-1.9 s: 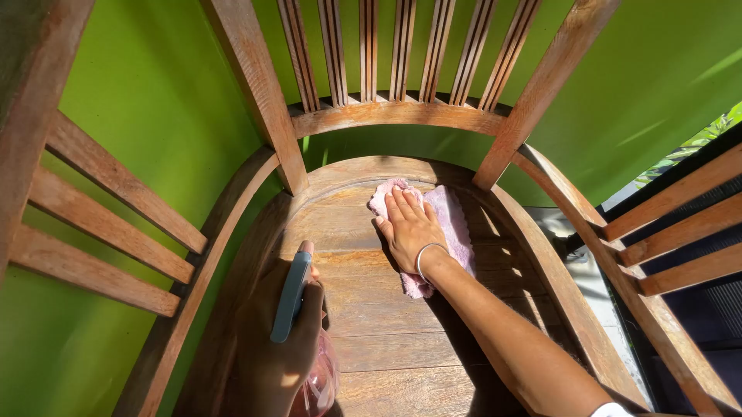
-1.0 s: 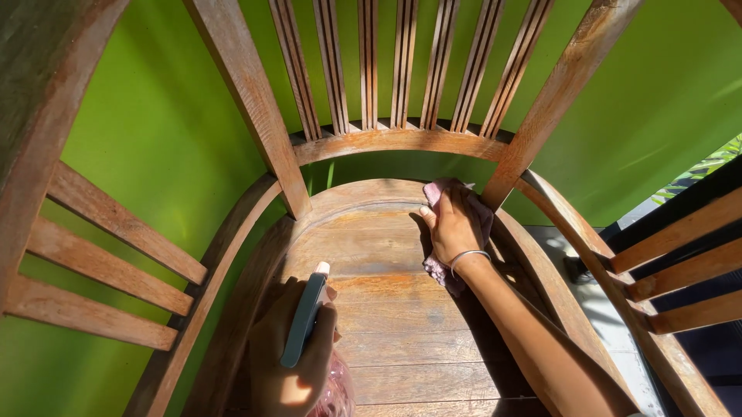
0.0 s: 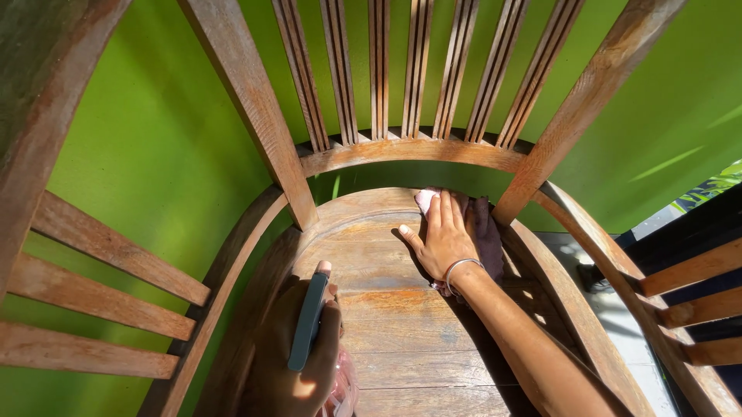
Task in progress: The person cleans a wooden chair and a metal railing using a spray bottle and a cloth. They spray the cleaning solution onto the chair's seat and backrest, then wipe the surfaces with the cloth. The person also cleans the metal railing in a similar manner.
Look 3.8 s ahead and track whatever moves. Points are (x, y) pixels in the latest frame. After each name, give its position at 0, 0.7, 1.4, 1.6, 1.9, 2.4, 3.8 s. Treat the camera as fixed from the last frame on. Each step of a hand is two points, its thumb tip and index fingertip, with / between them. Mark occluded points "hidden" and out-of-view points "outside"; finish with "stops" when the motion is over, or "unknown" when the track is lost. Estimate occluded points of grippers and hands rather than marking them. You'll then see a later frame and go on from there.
pink cloth: (464, 235) (378, 229) (376, 235) (371, 236) (342, 257) (363, 255) (471, 248)
pink spray bottle with gray-blue trigger head: (321, 351) (314, 360) (312, 366) stops
left hand: (332, 310)/(338, 297) (321, 317)/(322, 290) (319, 326)/(322, 306) (319, 323)/(319, 299) (318, 325)/(318, 319) (315, 325)/(317, 309) (319, 324)/(303, 281)
right hand: (402, 228)/(440, 194) (336, 236)/(325, 226) (332, 234)/(327, 225) (328, 239)/(321, 230) (295, 276)/(280, 261) (321, 266)/(310, 257) (455, 227)/(450, 206)

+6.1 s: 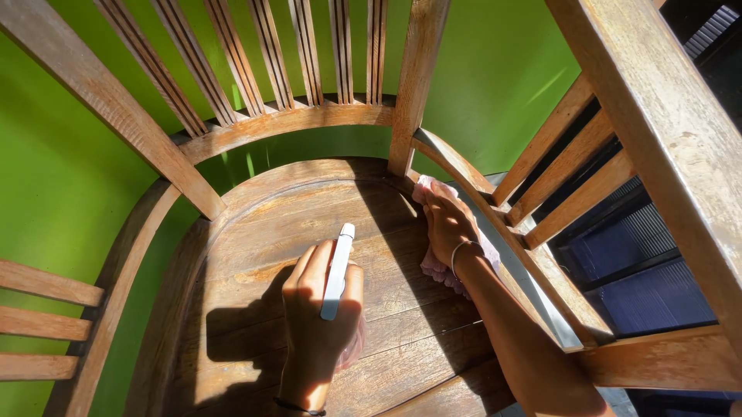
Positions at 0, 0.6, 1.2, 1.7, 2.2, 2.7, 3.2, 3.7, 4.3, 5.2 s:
pink cloth: (456, 237) (456, 234) (458, 239) (464, 250) (502, 312) (516, 340) (511, 341) (484, 361) (383, 400) (277, 394)
pink spray bottle with gray-blue trigger head: (339, 301) (339, 303) (337, 304) (336, 306) (337, 304) (339, 304) (330, 317) (254, 402) outside outside
left hand: (345, 267)/(351, 266) (345, 269)/(352, 268) (342, 270)/(348, 274) (340, 272)/(344, 275) (340, 273)/(344, 269) (341, 271)/(346, 275) (332, 285)/(334, 268) (257, 356)/(258, 326) outside/(225, 407) outside
right hand: (466, 197)/(440, 182) (424, 206)/(425, 188) (417, 223)/(417, 205) (420, 223)/(436, 198) (444, 292)/(481, 256) (445, 329)/(484, 295) (447, 338)/(478, 307) (445, 404)/(448, 382) outside outside

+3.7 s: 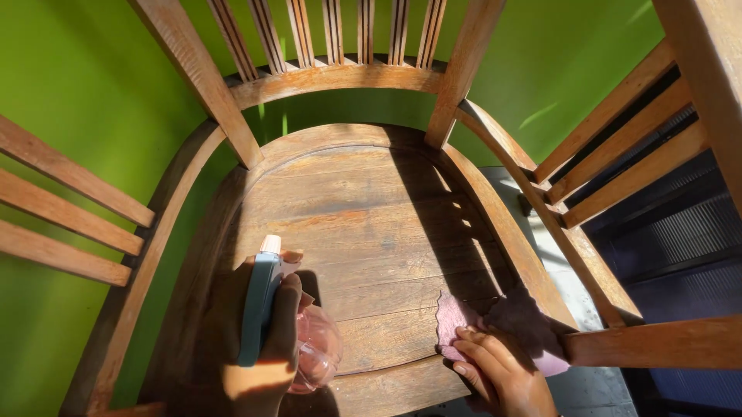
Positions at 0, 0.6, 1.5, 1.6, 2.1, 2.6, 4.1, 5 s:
pink cloth: (499, 332) (399, 351) (297, 335) (313, 337) (321, 317) (326, 321) (341, 318) (325, 311)
pink spray bottle with gray-blue trigger head: (286, 327) (249, 402) outside outside (236, 407) (210, 399) (184, 398) (198, 408)
left hand: (292, 287)/(295, 260) (262, 361)/(259, 329) (229, 401)/(234, 378) (229, 400)/(237, 378) (234, 363)/(233, 322) (213, 353)/(205, 320) (187, 353)/(182, 328) (201, 367)/(198, 344)
right hand: (455, 368)/(459, 348) (358, 400)/(347, 371) (267, 387)/(265, 386) (285, 384)/(265, 382) (286, 368)/(292, 364) (302, 372)/(291, 368) (319, 369)/(288, 362) (284, 349)/(266, 327)

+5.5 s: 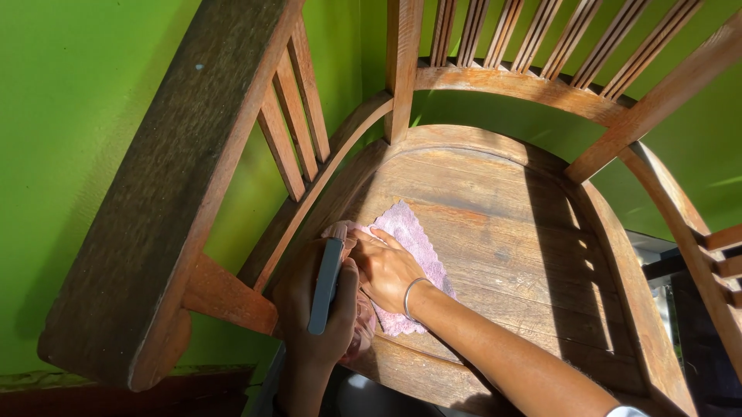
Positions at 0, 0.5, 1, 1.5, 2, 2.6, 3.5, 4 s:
pink cloth: (394, 264) (459, 270) (540, 294) (440, 281) (393, 252) (473, 234) (532, 304) (574, 342)
pink spray bottle with gray-blue trigger head: (336, 301) (352, 303) (369, 302) (370, 299) (358, 300) (385, 284) (425, 286) (424, 278)
left hand: (349, 267)/(351, 242) (363, 265)/(368, 247) (384, 269)/(389, 250) (385, 266)/(389, 251) (370, 267)/(374, 254) (398, 254)/(403, 234) (440, 256)/(440, 252) (437, 253)/(447, 235)
right hand: (354, 268)/(364, 269) (418, 253)/(423, 223) (497, 270)/(523, 244) (389, 272)/(416, 238) (351, 266)/(337, 239) (438, 214)/(445, 193) (482, 287)/(498, 254) (539, 317)/(548, 285)

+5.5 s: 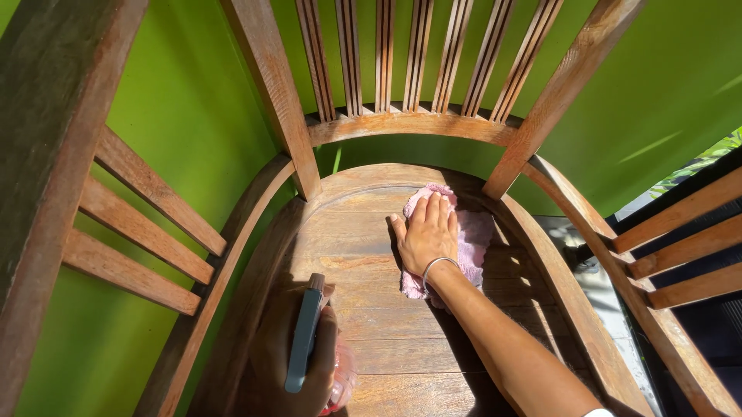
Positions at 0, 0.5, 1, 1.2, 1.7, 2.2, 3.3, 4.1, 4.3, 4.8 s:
pink cloth: (444, 243) (402, 250) (449, 250) (410, 234) (343, 260) (391, 239) (382, 242) (432, 332) (440, 301) (348, 261)
pink spray bottle with gray-blue trigger head: (317, 351) (315, 361) (311, 366) (312, 366) (284, 371) (281, 371) (287, 383) (290, 383) (291, 373) (293, 339)
left hand: (327, 318)/(329, 292) (324, 324)/(327, 300) (320, 335)/(324, 311) (328, 335)/(327, 318) (292, 335)/(290, 310) (290, 334)/(293, 309) (288, 331)/(290, 340) (302, 378)/(299, 331) (305, 365)/(301, 323) (319, 324)/(310, 297)
right hand: (393, 217)/(426, 200) (364, 251)/(358, 229) (404, 225)/(425, 204) (358, 214)/(391, 195) (293, 263)/(303, 235) (353, 238)/(348, 222) (335, 242)/(337, 219) (394, 348)/(380, 319) (397, 299)/(399, 269) (308, 257)/(309, 233)

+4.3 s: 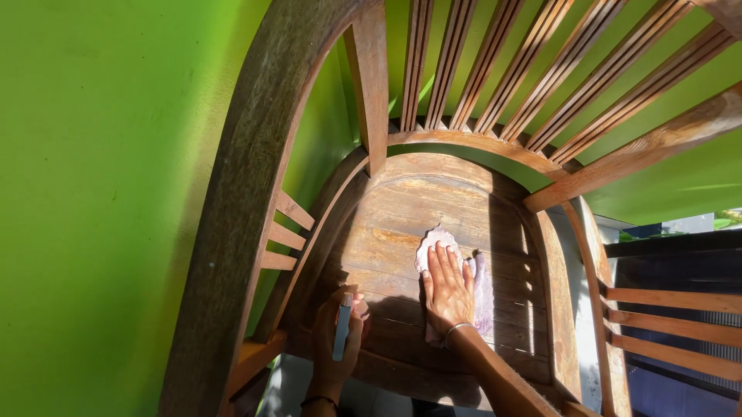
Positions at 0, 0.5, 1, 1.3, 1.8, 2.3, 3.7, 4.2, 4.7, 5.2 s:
pink cloth: (456, 284) (392, 238) (464, 248) (487, 251) (424, 223) (419, 197) (431, 196) (481, 219) (421, 200) (489, 216)
pink spray bottle with gray-blue trigger head: (345, 321) (352, 305) (344, 286) (348, 289) (350, 283) (351, 279) (388, 240) (389, 238) (380, 242) (378, 238)
left hand: (355, 317)/(356, 290) (369, 298)/(366, 278) (358, 276)/(360, 260) (366, 286)/(368, 264) (366, 281)/(371, 259) (357, 270)/(367, 254) (400, 230)/(404, 210) (398, 229)/(405, 208) (393, 235)/(399, 210) (393, 234)/(396, 208)
right hand: (423, 274)/(431, 249) (363, 228)/(366, 205) (448, 224)/(459, 207) (477, 224)/(496, 214) (415, 198)/(412, 184) (390, 180)/(396, 163) (407, 187)/(404, 164) (463, 206)/(478, 178) (422, 191)/(426, 171) (479, 199)/(489, 179)

